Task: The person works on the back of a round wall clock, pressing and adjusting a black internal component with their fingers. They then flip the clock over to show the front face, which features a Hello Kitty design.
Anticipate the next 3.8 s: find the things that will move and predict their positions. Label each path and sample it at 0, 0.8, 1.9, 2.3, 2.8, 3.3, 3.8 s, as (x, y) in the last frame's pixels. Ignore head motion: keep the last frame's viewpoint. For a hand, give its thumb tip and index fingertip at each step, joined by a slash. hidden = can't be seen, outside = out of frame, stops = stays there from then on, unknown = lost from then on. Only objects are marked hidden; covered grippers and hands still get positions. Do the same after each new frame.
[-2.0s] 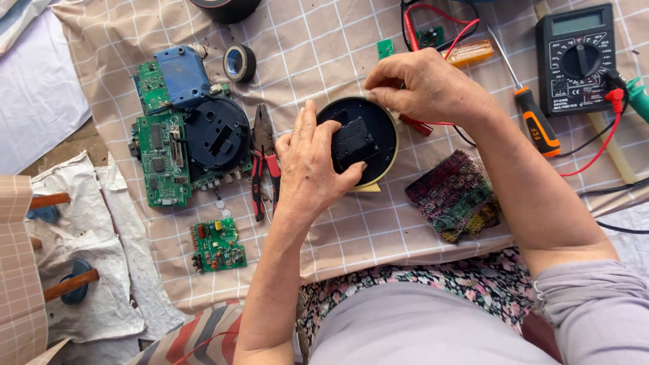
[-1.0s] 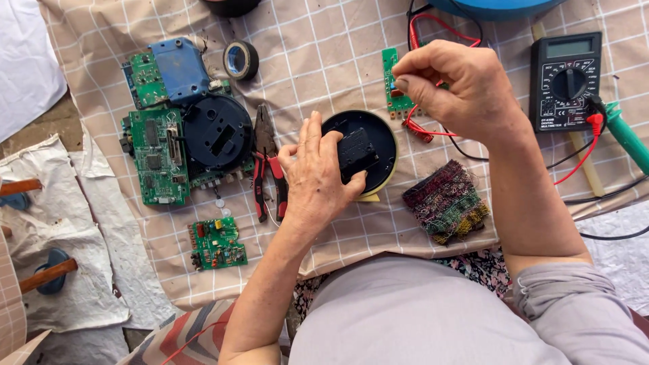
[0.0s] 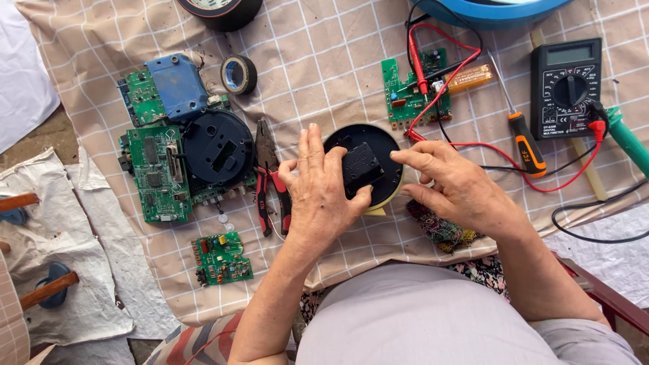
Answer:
left hand: (364, 189)/(343, 152) (365, 189)/(346, 151) (382, 215)/(322, 167) stops
right hand: (406, 186)/(394, 150) (401, 167)/(399, 134) (385, 183)/(365, 137) (384, 185)/(368, 140) (383, 182)/(368, 139) (384, 182)/(370, 144) (382, 181)/(371, 147)

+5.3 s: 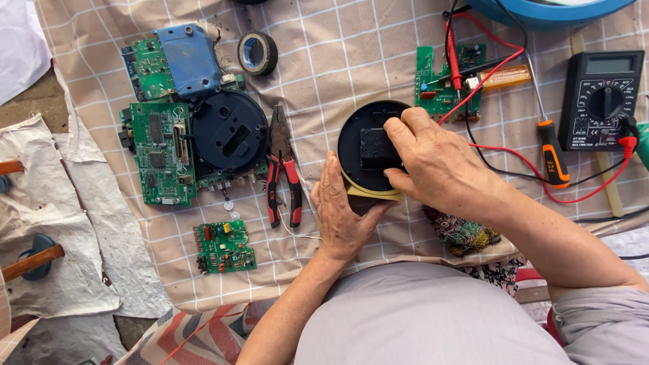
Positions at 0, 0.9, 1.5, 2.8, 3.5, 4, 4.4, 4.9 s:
left hand: (396, 204)/(335, 162) (393, 203)/(334, 162) (393, 201)/(335, 162) (393, 201)/(335, 161) (392, 200)/(336, 160) (388, 204)/(335, 161) (391, 187)/(370, 150) (387, 166)/(394, 120)
right hand: (394, 169)/(390, 127) (393, 169)/(378, 124) (398, 157)/(367, 127) (381, 168)/(379, 120) (388, 169)/(371, 123) (453, 137)/(456, 123) (439, 149)/(437, 140) (447, 150)/(446, 144)

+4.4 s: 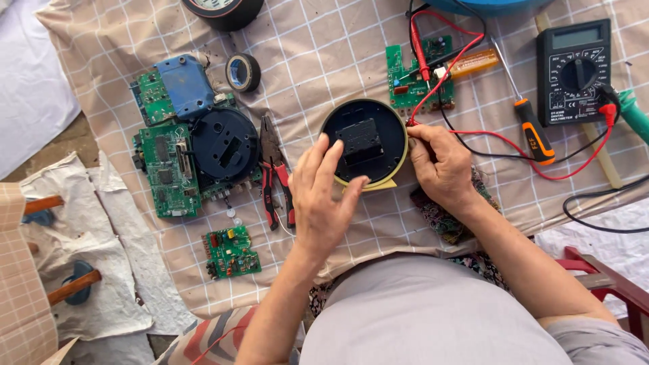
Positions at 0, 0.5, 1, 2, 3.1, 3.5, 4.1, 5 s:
black square clock movement: (360, 142) (361, 138) (362, 137) (364, 138) (355, 146) (353, 147) (354, 147) (348, 149)
left hand: (367, 178)/(339, 144) (366, 160)/(362, 115) (365, 160)/(367, 114) (374, 170)/(320, 123) (378, 188)/(312, 148) stops
right hand: (411, 138)/(407, 129) (418, 138)/(416, 133) (419, 137)/(417, 132) (419, 136)/(417, 132) (366, 158)/(332, 128) (371, 156)/(329, 136) (378, 155)/(332, 132) (362, 167)/(327, 122)

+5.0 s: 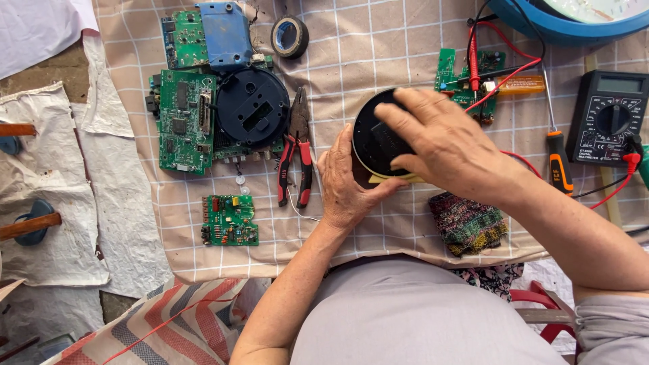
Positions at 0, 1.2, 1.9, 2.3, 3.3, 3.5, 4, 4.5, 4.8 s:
right hand: (397, 159)/(378, 105) (385, 190)/(368, 134) (404, 153)/(362, 133) (413, 156)/(377, 120) (401, 158)/(390, 109) (409, 162)/(392, 112) (387, 159)/(386, 103) (420, 158)/(390, 118) (397, 152)/(395, 114)

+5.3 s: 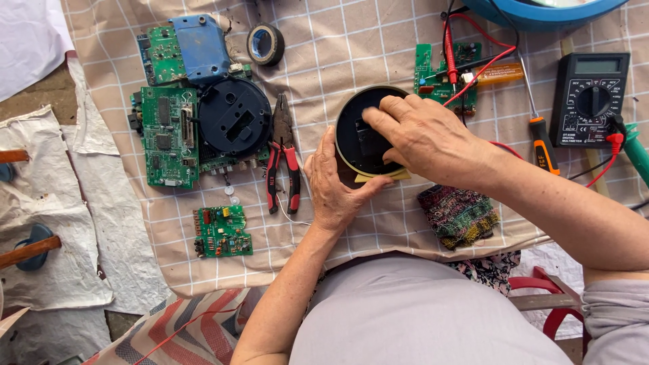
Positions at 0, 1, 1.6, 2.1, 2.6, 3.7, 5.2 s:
round yellow clock: (377, 132) (377, 136) (379, 134) (378, 133) (382, 133) (380, 146) (442, 150)
left hand: (391, 182)/(330, 132) (389, 184)/(328, 132) (388, 184)/(329, 132) (389, 183)/(330, 132) (390, 184)/(331, 132) (363, 160)/(343, 137) (365, 189)/(369, 175)
right hand: (385, 155)/(365, 109) (385, 144)/(351, 129) (383, 150)/(400, 115) (391, 153)/(371, 120) (402, 164)/(401, 135) (394, 199)/(400, 157) (491, 176)/(467, 134)

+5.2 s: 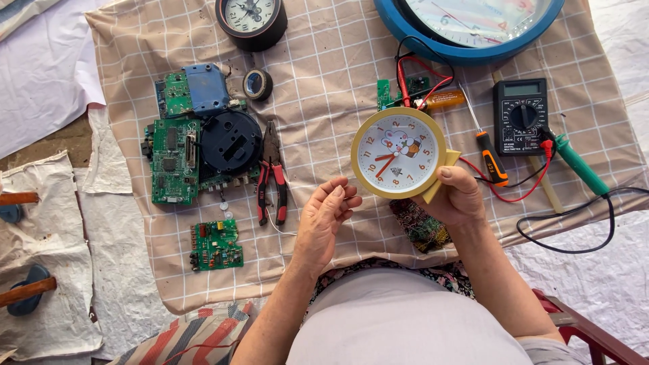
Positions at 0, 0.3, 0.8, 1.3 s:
round yellow clock: (399, 153) (395, 154) (388, 156) (382, 146)
right hand: (438, 171)/(416, 139) (432, 171)/(411, 136) (425, 175)/(407, 146) (407, 175)/(398, 133)

